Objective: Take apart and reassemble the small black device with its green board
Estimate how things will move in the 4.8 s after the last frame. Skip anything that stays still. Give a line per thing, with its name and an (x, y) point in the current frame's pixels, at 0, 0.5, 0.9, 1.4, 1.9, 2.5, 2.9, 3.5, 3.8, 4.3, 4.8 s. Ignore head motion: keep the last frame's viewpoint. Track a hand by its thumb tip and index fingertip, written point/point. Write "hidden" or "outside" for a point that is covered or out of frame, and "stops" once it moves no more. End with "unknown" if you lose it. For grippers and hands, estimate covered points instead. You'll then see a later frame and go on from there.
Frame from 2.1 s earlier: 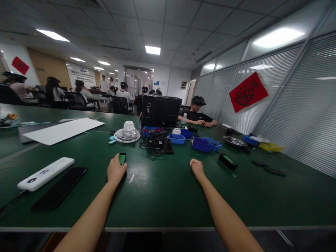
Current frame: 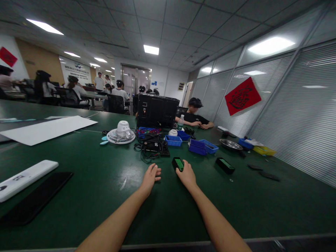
small black plastic casing: (178, 165) (183, 165) (185, 165) (189, 165) (194, 167) (199, 155) (181, 163) (178, 168) (178, 169) (176, 173) (175, 172)
green circuit board: (179, 164) (184, 163) (188, 163) hidden hidden (191, 166) (190, 165) (189, 163) (190, 164) (187, 165) (190, 166)
left hand: (157, 165)/(156, 164) (158, 166)/(158, 167) (158, 166)/(158, 167) (158, 167)/(158, 167) (158, 168)/(158, 167) (159, 168)/(159, 168) (159, 168)/(159, 169) (176, 179)/(174, 166) (180, 179)/(182, 176) (180, 182)/(179, 181) (180, 181)/(179, 181)
right hand: (178, 168)/(183, 160) (182, 168)/(188, 163) (185, 165)/(190, 162) (187, 166)/(193, 161) (197, 163)/(196, 165) (196, 159)/(202, 156) (180, 169)/(180, 160) (191, 161)/(195, 156) (189, 167)/(192, 166) (189, 165)/(187, 167) (189, 167)/(190, 163)

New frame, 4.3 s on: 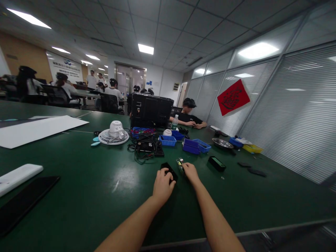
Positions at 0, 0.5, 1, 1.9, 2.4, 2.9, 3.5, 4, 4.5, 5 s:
green circuit board: (181, 165) (183, 165) (185, 164) (172, 162) (173, 166) (171, 166) (170, 168) (171, 170) (168, 168) (166, 166)
left hand: (173, 182)/(173, 181) (173, 180)/(172, 180) (173, 180)/(172, 180) (175, 182)/(161, 161) (175, 181)/(161, 160) (174, 179)/(162, 160) (171, 179)/(163, 161) (174, 180)/(162, 161) (166, 176)/(166, 165) (166, 174)/(162, 165)
right hand: (183, 164)/(180, 166) (182, 166)/(183, 162) (183, 165)/(189, 163) (175, 162)/(175, 164) (172, 167)/(175, 169) (171, 169)/(175, 169) (170, 171)/(174, 170) (174, 164)/(175, 168) (172, 167)/(172, 172) (170, 169)/(170, 172)

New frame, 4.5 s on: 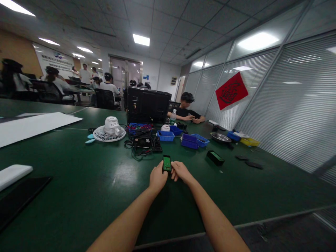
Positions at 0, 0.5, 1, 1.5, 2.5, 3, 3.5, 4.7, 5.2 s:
small black plastic casing: (167, 165) (164, 163) (168, 165) (156, 166) (121, 164) (94, 166) (110, 166) (173, 162) (179, 164)
green circuit board: (167, 164) (165, 162) (168, 164) (157, 165) (121, 163) (94, 164) (109, 164) (174, 159) hidden
left hand: (164, 172)/(164, 161) (165, 170)/(161, 161) (176, 195)/(179, 202) (141, 165)/(146, 165) (121, 168)/(117, 153) (101, 168)/(81, 171) (115, 170)/(103, 173) (153, 179)/(154, 175) (153, 179)/(154, 176)
right hand: (171, 163)/(171, 168) (169, 164)/(168, 167) (167, 168)/(169, 159) (154, 170)/(158, 160) (140, 163)/(139, 167) (122, 195)/(129, 198) (126, 193)/(132, 195) (173, 160)/(175, 156) (178, 158)/(182, 157)

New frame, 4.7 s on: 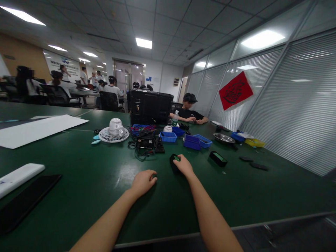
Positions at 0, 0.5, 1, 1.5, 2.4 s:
small black plastic casing: (175, 162) (181, 164) (180, 165) (183, 161) (189, 160)
right hand: (175, 160)/(178, 157) (181, 158)/(184, 157) (181, 156)/(186, 155) (184, 159)/(186, 156) (190, 159)/(194, 158)

